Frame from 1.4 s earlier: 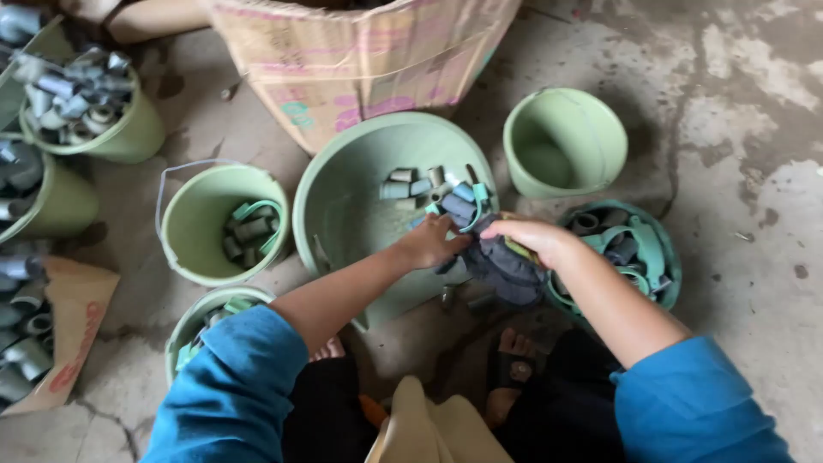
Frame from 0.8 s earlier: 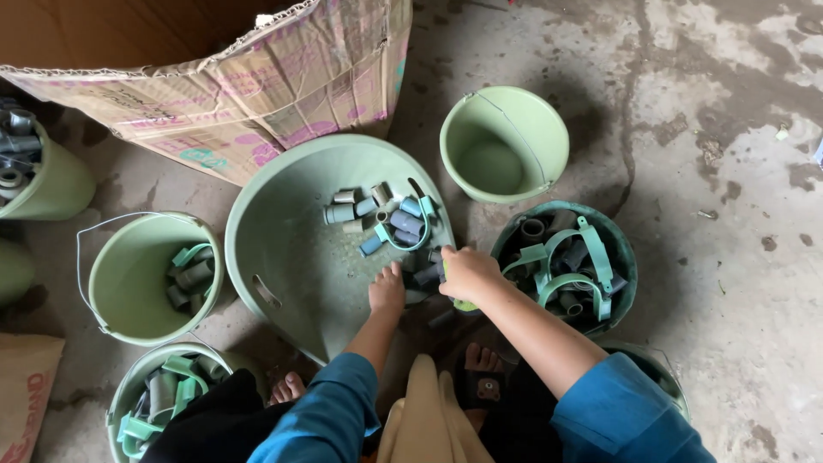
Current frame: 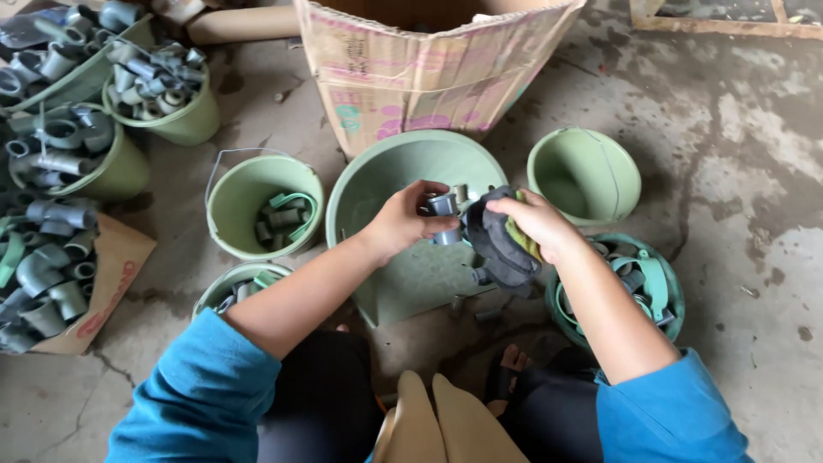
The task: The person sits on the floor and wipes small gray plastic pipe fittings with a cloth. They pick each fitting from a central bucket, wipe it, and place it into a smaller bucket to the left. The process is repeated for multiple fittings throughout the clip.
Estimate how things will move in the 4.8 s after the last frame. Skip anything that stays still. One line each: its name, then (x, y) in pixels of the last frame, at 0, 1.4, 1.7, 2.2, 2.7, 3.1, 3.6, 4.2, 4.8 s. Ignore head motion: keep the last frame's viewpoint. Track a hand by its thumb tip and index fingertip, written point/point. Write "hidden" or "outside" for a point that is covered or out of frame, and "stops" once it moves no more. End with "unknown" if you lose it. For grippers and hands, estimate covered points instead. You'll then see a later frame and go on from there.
dark gray and green cloth: (502, 242) (458, 219) (487, 292) (484, 217) (470, 268) (436, 247) (477, 224) (484, 225) (425, 304)
left hand: (460, 225)/(446, 193) (443, 227)/(431, 215) (442, 294)/(448, 261) (446, 241)/(455, 206) (450, 247)/(441, 222) (438, 240)/(438, 255) (444, 238)/(435, 230) (439, 232)/(431, 201) (398, 327)/(391, 320)
right hand: (479, 207)/(487, 204) (450, 200)/(461, 201) (455, 239)/(451, 262) (511, 176)/(486, 167) (458, 219)/(458, 226) (428, 248)/(431, 246) (466, 203)/(474, 200) (495, 212)/(486, 173) (401, 347)/(406, 353)

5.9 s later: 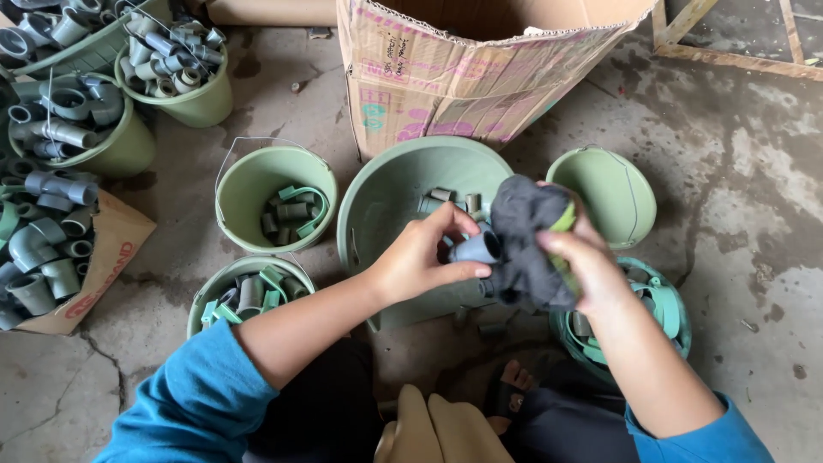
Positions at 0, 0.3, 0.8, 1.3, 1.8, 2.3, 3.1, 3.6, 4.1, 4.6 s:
dark gray and green cloth: (530, 244) (509, 271) (448, 355) (499, 319) (496, 237) (502, 267) (307, 221) (324, 228) (427, 236) (545, 291)
blue-gray pipe fitting: (475, 250) (450, 294) (416, 354) (472, 279) (473, 208) (477, 243) (279, 212) hidden hidden hidden
left hand: (486, 273)/(474, 230) (495, 273)/(487, 256) (451, 360)/(423, 355) (475, 308)/(472, 270) (468, 220)/(475, 187) (494, 259)/(492, 221) (288, 211)/(277, 213) (291, 238)/(278, 229) (404, 191)/(393, 175) (484, 286)/(483, 280)
right hand: (533, 235)/(540, 185) (501, 269)/(496, 220) (416, 437)/(400, 427) (474, 280)/(469, 269) (501, 220)/(502, 206) (494, 195)/(474, 202) (286, 182)/(310, 187) (310, 199)/(325, 201) (414, 200)/(420, 203) (534, 263)/(547, 263)

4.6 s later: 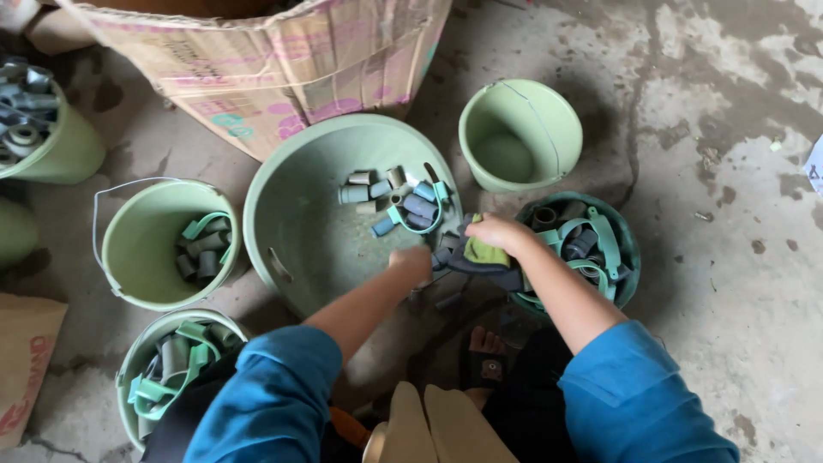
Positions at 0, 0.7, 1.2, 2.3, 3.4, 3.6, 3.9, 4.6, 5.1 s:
dark gray and green cloth: (482, 257) (466, 243) (425, 209) (398, 311) (325, 319) (339, 288) (375, 305) (376, 268) (386, 283)
olive-gray pipe fitting: hidden hidden (350, 213) hidden hidden hidden (303, 291) (303, 278) (325, 278)
left hand: (428, 263)/(426, 258) (432, 258)/(422, 245) (357, 225)/(342, 214) (323, 350)/(327, 325) (338, 255)/(358, 291) (328, 249)/(344, 288) (325, 321)/(306, 272) (337, 298)/(301, 262) (334, 292)/(321, 261)
right hand: (461, 233)/(480, 225) (450, 219)/(457, 219) (453, 178)/(440, 170) (379, 250)/(383, 243) (320, 309)/(307, 318) (318, 284)/(335, 267) (362, 236)/(365, 239) (380, 204)/(348, 213) (339, 257)/(370, 226)

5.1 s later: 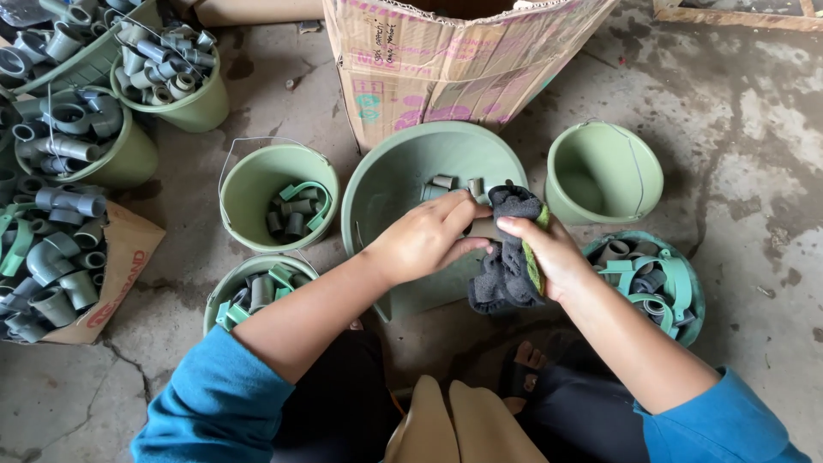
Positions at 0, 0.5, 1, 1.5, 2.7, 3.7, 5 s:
dark gray and green cloth: (511, 255) (484, 271) (510, 256) (513, 254) (525, 247) (519, 238) (534, 288)
olive-gray pipe fitting: (485, 228) (459, 248) (467, 255) (477, 241) (481, 234) (473, 232) (484, 259)
left hand: (490, 241)/(484, 213) (468, 221)/(463, 246) (464, 218)/(456, 253) (468, 216)/(467, 232) (476, 234)/(483, 218) (482, 242)/(485, 214) (490, 278)/(492, 244)
right hand: (485, 220)/(500, 206) (471, 270)/(465, 253) (489, 255)/(506, 218) (496, 254)/(504, 209) (504, 246)/(519, 196) (490, 240)/(507, 195) (507, 277)/(497, 232)

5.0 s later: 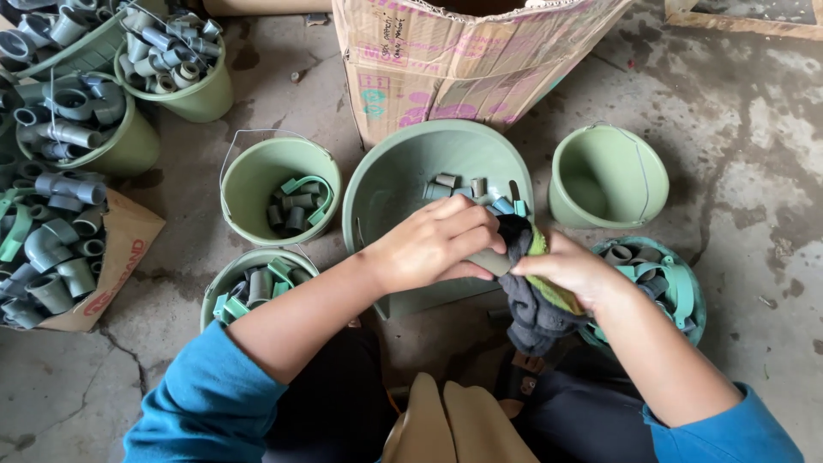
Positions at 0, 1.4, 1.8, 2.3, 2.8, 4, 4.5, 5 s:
dark gray and green cloth: (538, 291) (475, 231) (350, 204) (325, 186) (431, 194) (554, 267) (553, 264) (513, 248)
olive-gray pipe fitting: (490, 261) (447, 221) (303, 201) hidden hidden hidden hidden hidden
blue-gray pipe fitting: hidden hidden hidden hidden (457, 250) hidden (500, 250) (470, 251)
left hand: (496, 281)/(498, 245) (452, 237)/(453, 209) (316, 212)/(297, 202) (281, 222)/(282, 222) (328, 220)/(323, 207) (489, 278)/(493, 266) (487, 263)/(494, 241) (467, 271)/(479, 233)
right hand: (511, 278)/(502, 233) (477, 170)/(457, 186) (318, 181)/(337, 174) (296, 168)/(316, 162) (412, 163)/(420, 157) (554, 230)/(553, 233) (554, 227)/(555, 230) (521, 195)/(517, 196)

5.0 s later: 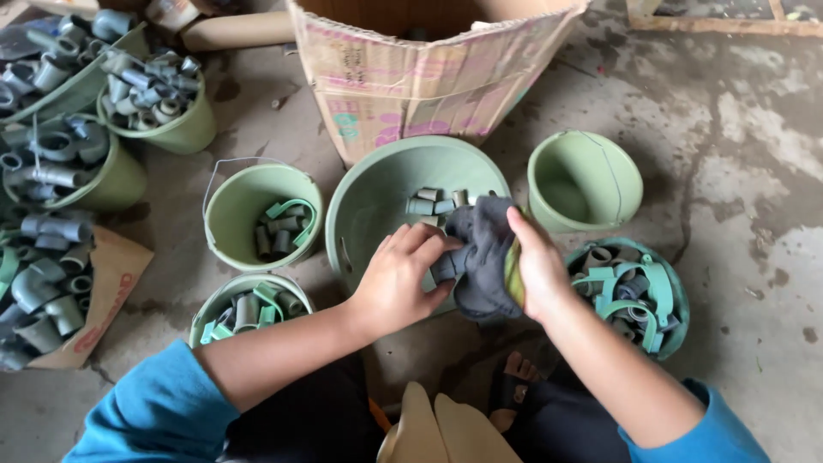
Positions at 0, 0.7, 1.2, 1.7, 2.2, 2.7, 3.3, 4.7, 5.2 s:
dark gray and green cloth: (489, 260) (480, 246) (481, 371) (454, 268) (473, 260) (492, 292) (490, 299) (457, 273) (486, 269)
blue-gray pipe fitting: (449, 265) (446, 257) (443, 334) (436, 259) (460, 242) (452, 235) (442, 249) (437, 265) (457, 267)
left hand: (449, 285)/(456, 247) (433, 235)/(421, 240) (444, 343)/(444, 314) (427, 231)/(436, 260) (460, 260)/(446, 233) (452, 252)/(440, 225) (454, 279)/(446, 226) (437, 237)/(439, 269) (432, 231)/(451, 266)
right hand: (490, 209)/(490, 209) (454, 249)/(494, 204) (451, 372)/(444, 344) (458, 261)/(444, 246) (451, 247)/(458, 217) (463, 230)/(474, 241) (462, 233)/(463, 242) (427, 292)/(439, 259) (495, 211)/(485, 222)

